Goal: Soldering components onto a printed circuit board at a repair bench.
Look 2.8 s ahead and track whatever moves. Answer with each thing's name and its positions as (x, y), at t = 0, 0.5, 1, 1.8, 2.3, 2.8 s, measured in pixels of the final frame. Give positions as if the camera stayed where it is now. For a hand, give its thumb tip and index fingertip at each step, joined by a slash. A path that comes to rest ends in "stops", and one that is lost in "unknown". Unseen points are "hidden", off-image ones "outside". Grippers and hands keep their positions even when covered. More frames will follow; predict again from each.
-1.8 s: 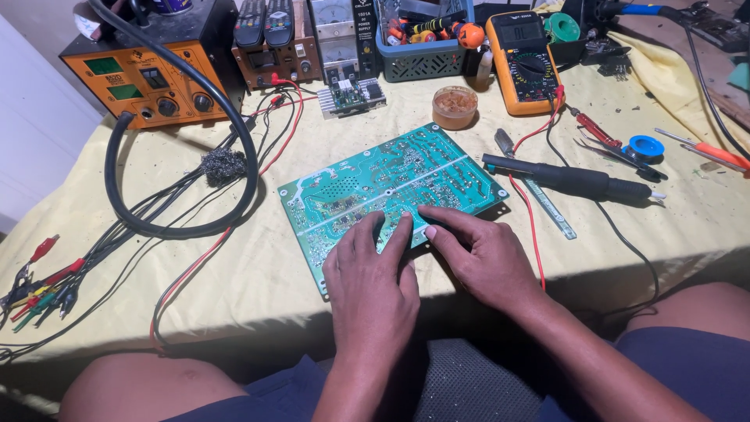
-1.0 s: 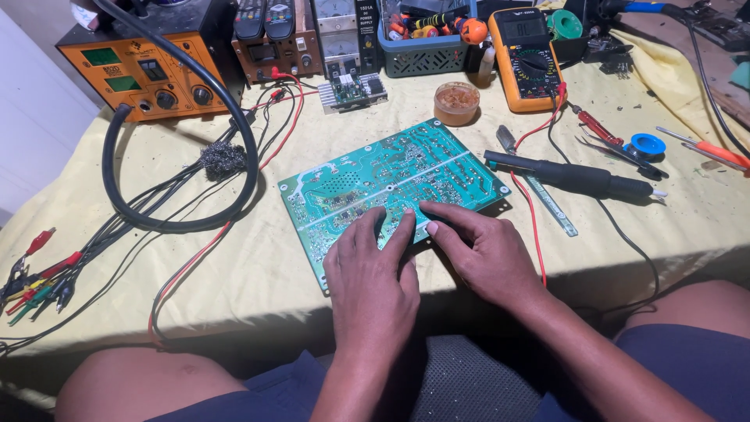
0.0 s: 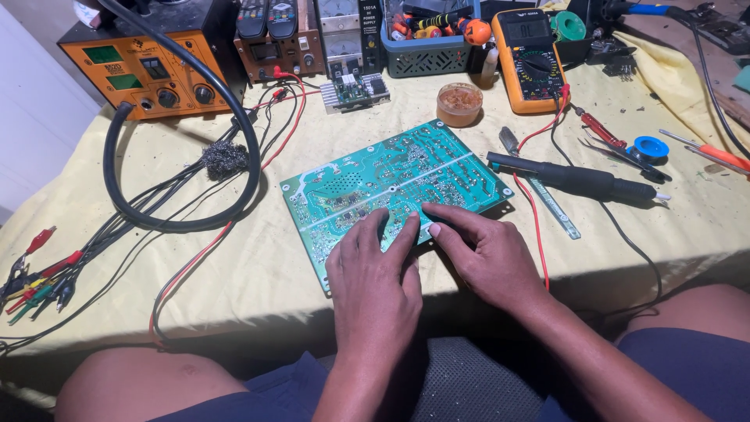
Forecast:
left hand: (408, 262)/(415, 219) (409, 261)/(415, 218) (408, 261)/(415, 220) (394, 261)/(401, 222) (365, 271)/(299, 230) (349, 248)/(291, 197)

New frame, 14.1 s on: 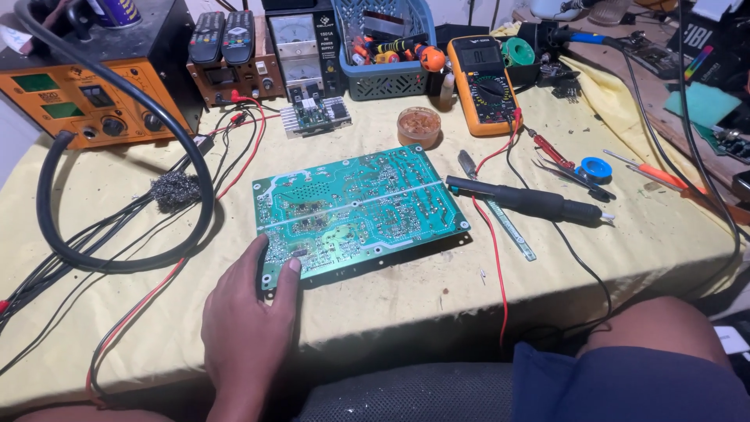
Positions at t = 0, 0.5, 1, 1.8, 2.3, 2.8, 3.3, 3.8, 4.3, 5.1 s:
blue solder wire spool: (595, 170) (595, 170) (595, 170) (595, 170) (595, 170) (595, 170) (595, 170) (595, 170) (595, 166) (528, 218)
left hand: (291, 263)/(265, 240) (291, 265)/(263, 241) (287, 270)/(259, 245) (290, 272)/(262, 245) (290, 272)/(262, 244) (290, 272)/(264, 245) (290, 271)/(263, 245) (292, 271)/(264, 245) (292, 272)/(264, 246) (310, 277)/(287, 243)

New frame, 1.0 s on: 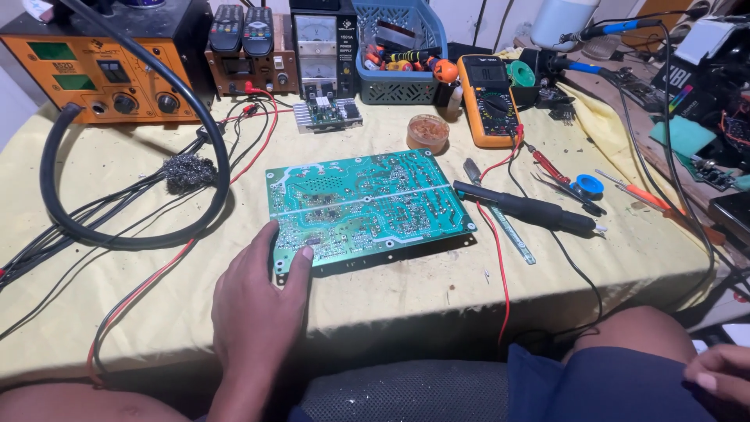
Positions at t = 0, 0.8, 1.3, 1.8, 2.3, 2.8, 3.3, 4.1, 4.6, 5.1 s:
blue solder wire spool: (588, 186) (588, 186) (588, 186) (588, 186) (588, 186) (588, 186) (588, 180) (535, 217) (439, 279) (430, 288)
left hand: (304, 250)/(274, 226) (306, 253)/(277, 226) (306, 253)/(277, 226) (306, 253)/(279, 226) (307, 252)/(278, 227) (308, 252)/(279, 227) (308, 253)/(279, 227) (333, 254)/(314, 219) (463, 293)/(444, 249) (450, 297)/(444, 260)
right hand: (698, 377)/(688, 380) (531, 239)/(522, 242) (531, 239)/(523, 242) (531, 240)/(522, 240) (531, 241)/(523, 241) (529, 239)/(522, 240) (582, 181)/(589, 172) (560, 215)/(535, 209) (461, 270)/(443, 270) (452, 290)/(435, 266)

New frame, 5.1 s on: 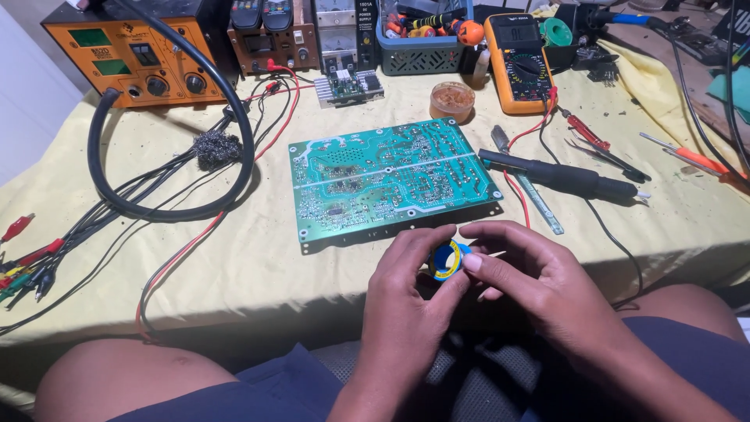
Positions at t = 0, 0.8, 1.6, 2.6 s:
blue solder wire spool: (446, 259) (447, 264) (460, 281) (414, 261)
left hand: (466, 267)/(460, 230) (467, 275)/(459, 230) (485, 301)/(478, 256) (439, 255)/(444, 253)
right hand: (469, 260)/(453, 238) (469, 264)/(477, 283) (498, 254)/(501, 273) (535, 181)/(532, 208)

